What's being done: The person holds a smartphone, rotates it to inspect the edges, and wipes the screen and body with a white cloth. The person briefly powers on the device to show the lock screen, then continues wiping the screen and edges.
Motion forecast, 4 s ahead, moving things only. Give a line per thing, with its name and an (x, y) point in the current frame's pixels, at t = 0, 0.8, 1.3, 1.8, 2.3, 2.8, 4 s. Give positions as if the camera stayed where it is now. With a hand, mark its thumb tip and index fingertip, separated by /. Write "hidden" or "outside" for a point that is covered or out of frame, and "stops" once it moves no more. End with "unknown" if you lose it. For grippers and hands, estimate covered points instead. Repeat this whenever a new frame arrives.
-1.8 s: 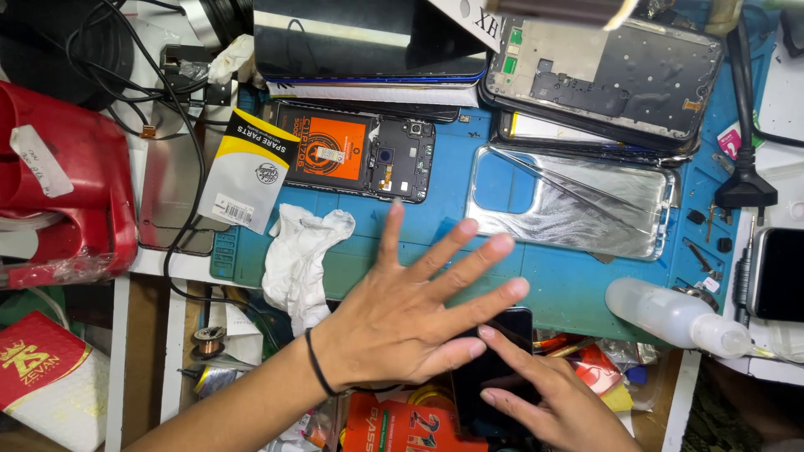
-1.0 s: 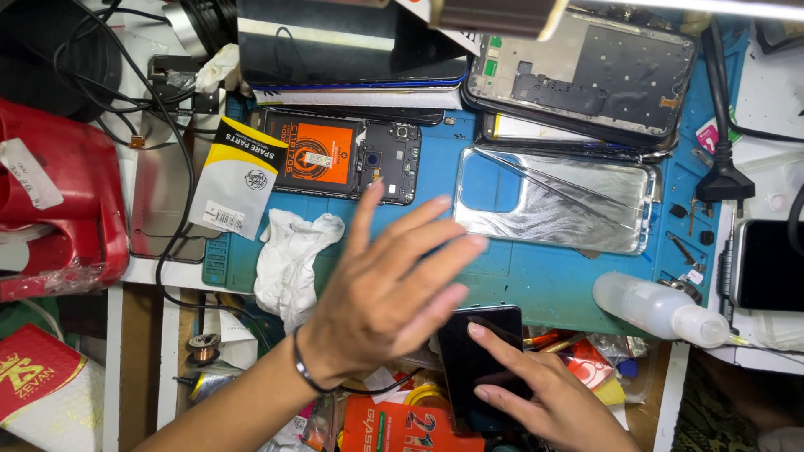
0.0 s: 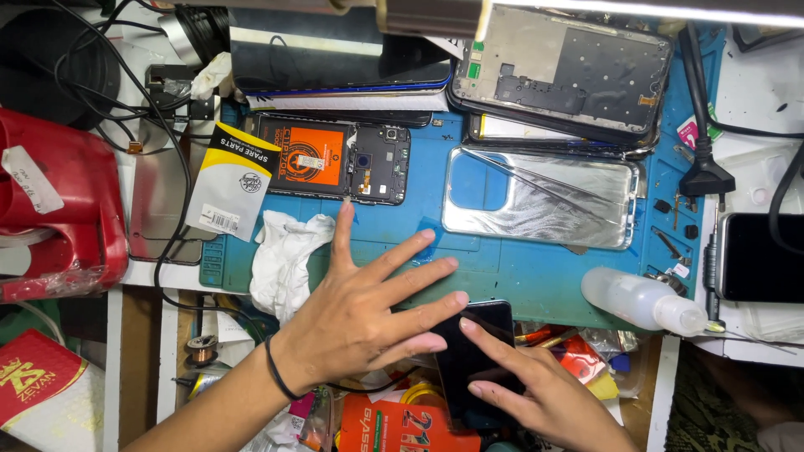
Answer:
black smartphone with light blue frame: (477, 365) (476, 368) (488, 378) (492, 386) (485, 390) stops
left hand: (447, 343)/(463, 302) (430, 356)/(415, 340) (447, 389)/(448, 347) (450, 391)/(448, 368) (447, 388)/(445, 367) (443, 350)/(442, 325) (501, 332)/(542, 296)
right hand: (476, 391)/(464, 321) (476, 390)/(464, 319) (487, 417)/(485, 374) (492, 427)/(485, 398) (483, 429)/(477, 390) (481, 413)/(475, 340) (476, 396)/(463, 332)

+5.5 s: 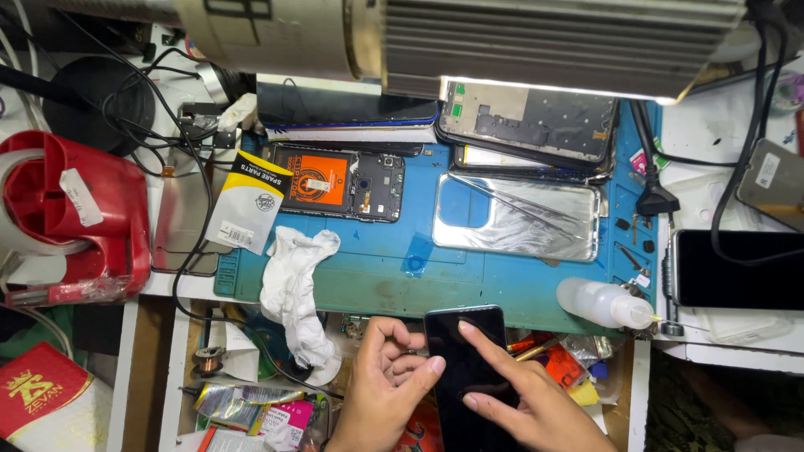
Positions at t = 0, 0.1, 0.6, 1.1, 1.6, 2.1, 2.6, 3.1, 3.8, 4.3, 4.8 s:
black smartphone with light blue frame: (470, 375) (476, 376) (498, 266) (507, 255) (494, 277) (474, 301) (465, 374) (465, 372) (461, 373) (461, 380) (463, 373)
left hand: (438, 362)/(409, 345) (446, 351)/(418, 300) (457, 259)/(461, 215) (456, 257)/(469, 217) (459, 279)/(464, 240) (450, 286)/(451, 249) (436, 336)/(412, 322) (418, 337)/(436, 301) (403, 317)/(455, 294) (463, 330)/(514, 309) (425, 332)/(447, 283)
right hand: (467, 398)/(461, 320) (472, 408)/(469, 325) (494, 305)/(513, 251) (490, 292)/(517, 260) (479, 325)/(515, 264) (460, 345)/(492, 270) (453, 415)/(465, 317) (456, 410)/(461, 322) (454, 409)/(457, 324) (451, 408)/(458, 331) (456, 410)/(461, 323)

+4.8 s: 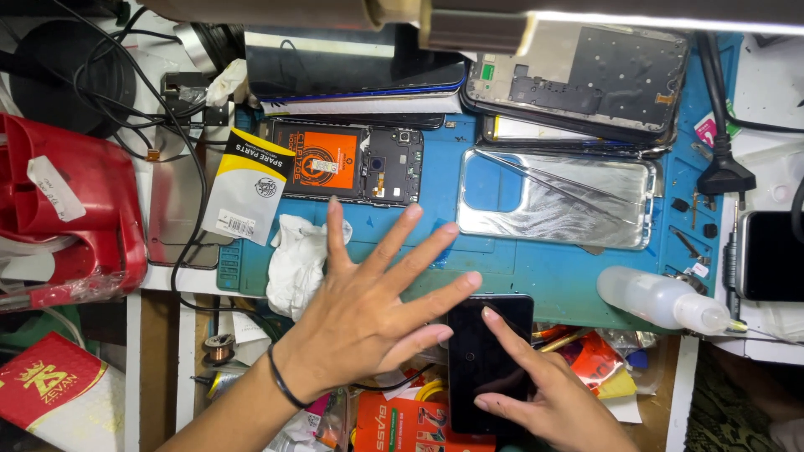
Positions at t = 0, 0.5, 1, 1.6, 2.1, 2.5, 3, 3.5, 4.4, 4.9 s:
left hand: (452, 331)/(479, 279) (412, 320)/(413, 318) (435, 328)/(454, 299) (441, 326)/(485, 292) (462, 316)/(502, 300) (467, 321)/(513, 297) (503, 301)/(536, 243) (511, 336)/(522, 260) (509, 349)/(524, 282) (483, 311)/(490, 259)
right hand: (482, 404)/(487, 312) (481, 405)/(490, 311) (481, 398)/(486, 315) (487, 400)/(489, 326) (484, 398)/(482, 323) (483, 394)/(480, 323) (484, 391)/(482, 323) (492, 396)/(480, 356) (479, 423)/(471, 381) (482, 412)/(486, 326)

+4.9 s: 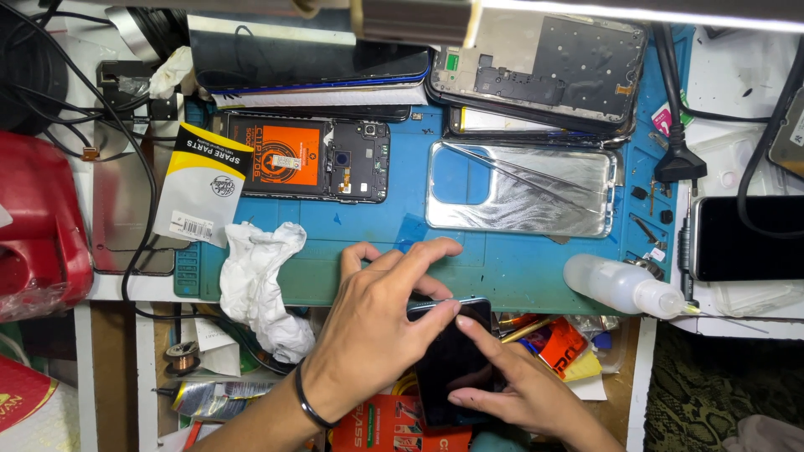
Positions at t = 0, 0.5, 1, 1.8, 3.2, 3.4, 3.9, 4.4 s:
left hand: (456, 306)/(461, 253) (448, 320)/(460, 300) (464, 316)/(494, 292) (440, 318)/(475, 295) (462, 304)/(472, 283) (461, 340)/(474, 300) (474, 342)/(484, 304) (480, 334)/(487, 303)

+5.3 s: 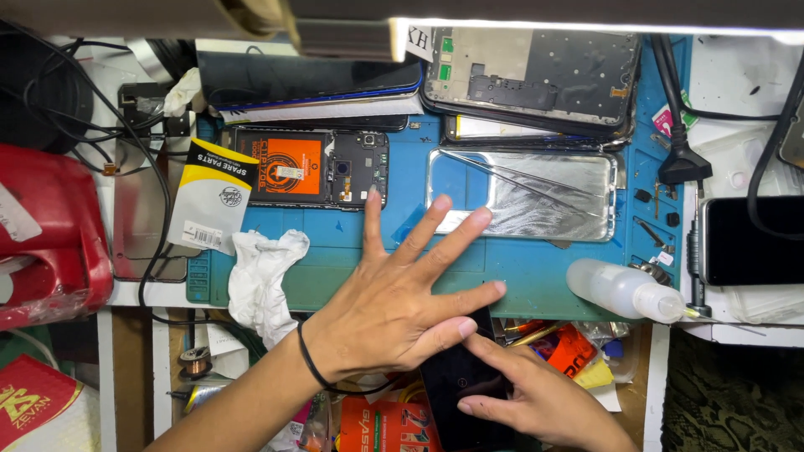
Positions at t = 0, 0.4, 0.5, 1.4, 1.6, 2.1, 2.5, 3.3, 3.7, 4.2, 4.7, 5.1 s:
black smartphone with light blue frame: (465, 379) (466, 378) (469, 378) (461, 368) (463, 367) (462, 361) (458, 361) (469, 389) (466, 378) (468, 371) (468, 373) (466, 386)
left hand: (469, 321)/(501, 284) (467, 324)/(483, 298) (476, 324)/(507, 286) (431, 303)/(427, 281) (431, 329)/(445, 289) unknown
right hand: (464, 407)/(454, 330) (465, 405)/(454, 330) (464, 404)/(453, 339) (467, 401)/(453, 329) (465, 400)/(449, 327) (461, 393)/(448, 311) (456, 390)/(442, 297) (460, 413)/(451, 308) (458, 406)/(453, 301) (463, 399)/(456, 299) (464, 400)/(454, 303) (463, 416)/(447, 323)

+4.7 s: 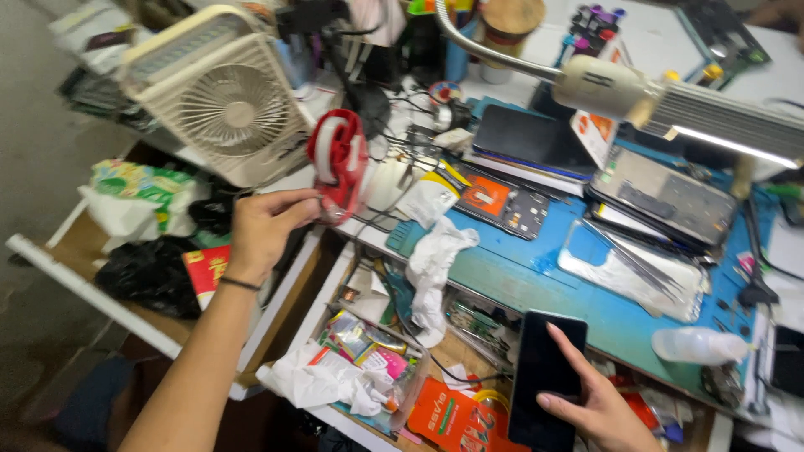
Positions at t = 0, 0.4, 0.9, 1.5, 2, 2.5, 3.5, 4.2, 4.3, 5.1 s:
black smartphone with light blue frame: (548, 379) (548, 382) (572, 370) (641, 239) (643, 237) (643, 241) (597, 363) (594, 377) (591, 380) (529, 412)
left hand: (315, 203)/(318, 192) (330, 227)/(300, 191) (552, 338)/(512, 264) (600, 188)/(578, 121) (597, 177)/(596, 116) (594, 188)/(599, 123) (589, 307)/(542, 206) (592, 318)/(539, 206) (589, 318)/(537, 207) (523, 280)/(527, 238)
right hand: (541, 395)/(551, 326) (540, 401)/(545, 333) (558, 395)/(577, 328) (605, 272)/(655, 211) (598, 265)/(656, 222) (603, 261)/(658, 226) (559, 404)/(586, 335) (555, 420)/(580, 353) (553, 422)/(576, 358) (522, 447)/(522, 367)

